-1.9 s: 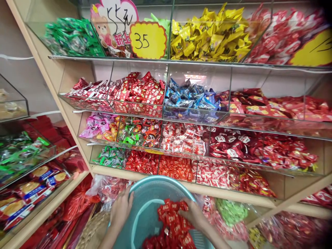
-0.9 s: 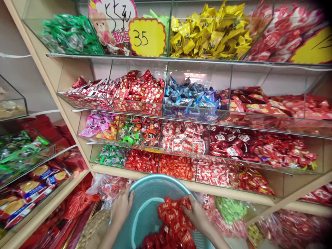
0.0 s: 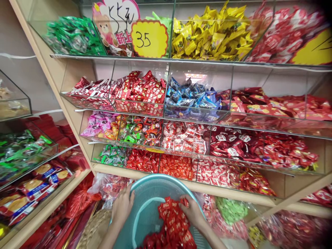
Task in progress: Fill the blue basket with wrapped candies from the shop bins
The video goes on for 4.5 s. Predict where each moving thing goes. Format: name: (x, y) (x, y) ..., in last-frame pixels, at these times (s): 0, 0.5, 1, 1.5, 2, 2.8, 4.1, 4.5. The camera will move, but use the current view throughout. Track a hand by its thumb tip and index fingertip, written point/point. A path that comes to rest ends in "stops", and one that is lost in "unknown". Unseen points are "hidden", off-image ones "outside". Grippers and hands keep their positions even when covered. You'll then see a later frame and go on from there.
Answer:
blue plastic basket: (161, 219) (161, 219) (161, 219) (161, 220) (161, 220) (161, 221) (160, 213) (159, 212)
right hand: (181, 202)/(180, 200) (181, 205)/(179, 202) (183, 200)/(180, 197) (183, 202)/(180, 194) (183, 210)/(179, 205) (183, 200)/(181, 199) (174, 176)/(172, 157) (174, 176)/(171, 160)

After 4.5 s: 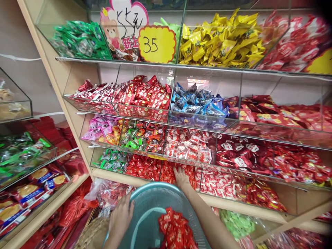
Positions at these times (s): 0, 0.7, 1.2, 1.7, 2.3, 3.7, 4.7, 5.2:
blue plastic basket: (160, 225) (160, 225) (161, 227) (161, 228) (161, 227) (161, 235) stops
handful of red wrapped candies: hidden hidden (181, 171) (186, 173) (187, 175) (188, 211) (185, 214) (185, 215)
right hand: (176, 184)/(173, 167) (177, 182)/(174, 167) (179, 179)/(178, 166) (183, 164)/(187, 162) (186, 169)/(187, 169) (183, 220)/(183, 212) (189, 226)/(184, 218) (185, 227)/(180, 218)

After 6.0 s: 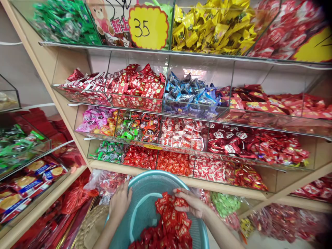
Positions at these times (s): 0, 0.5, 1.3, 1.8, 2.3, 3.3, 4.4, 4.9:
handful of red wrapped candies: (179, 198) (176, 196) (171, 201) (168, 202) (173, 201) (168, 201) hidden hidden
right hand: (177, 194)/(175, 191) (173, 202)/(171, 194) (172, 206)/(168, 202) (172, 207)/(166, 204) (179, 196)/(169, 192) (171, 200)/(169, 204) (174, 167)/(181, 162) (168, 169)/(180, 161)

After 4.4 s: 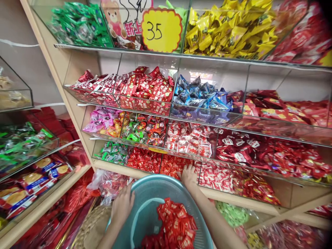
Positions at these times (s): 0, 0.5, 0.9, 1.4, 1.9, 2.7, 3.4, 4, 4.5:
handful of red wrapped candies: hidden hidden hidden hidden hidden (183, 169) (189, 167) (187, 166) (183, 194)
right hand: (179, 172)/(185, 167) (171, 174)/(184, 166) (171, 177)/(182, 166) (175, 175)/(181, 167) (182, 169)/(184, 164) (176, 176)/(180, 165) (184, 166)/(187, 163) (186, 160)/(189, 161) (181, 195)/(179, 188)

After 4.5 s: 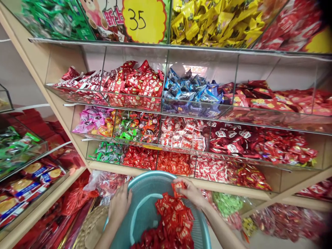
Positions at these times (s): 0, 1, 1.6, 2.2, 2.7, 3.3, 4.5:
handful of red wrapped candies: (179, 188) (187, 206) (183, 214) (181, 213) (181, 212) (183, 215) hidden
right hand: (177, 189)/(175, 182) (184, 206)/(182, 197) (184, 216)/(179, 210) (177, 209)/(175, 207) (183, 210)/(177, 204) (192, 206)/(189, 192) (165, 168)/(174, 159)

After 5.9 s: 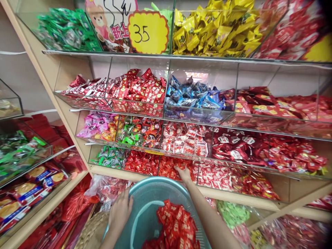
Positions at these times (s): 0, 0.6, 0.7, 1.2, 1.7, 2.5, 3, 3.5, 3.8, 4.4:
handful of red wrapped candies: (181, 166) (185, 170) (185, 169) (184, 180) (189, 225) (189, 232) (192, 230) (193, 228) (197, 224) (190, 233)
right hand: (175, 166)/(178, 165) (186, 164)/(187, 165) (187, 164)/(187, 165) (182, 175)/(181, 174) (187, 228)/(185, 223) (184, 234)/(183, 232) (193, 235)/(189, 229) (192, 230)/(188, 225) (190, 216)/(189, 221) (187, 236)/(186, 227)

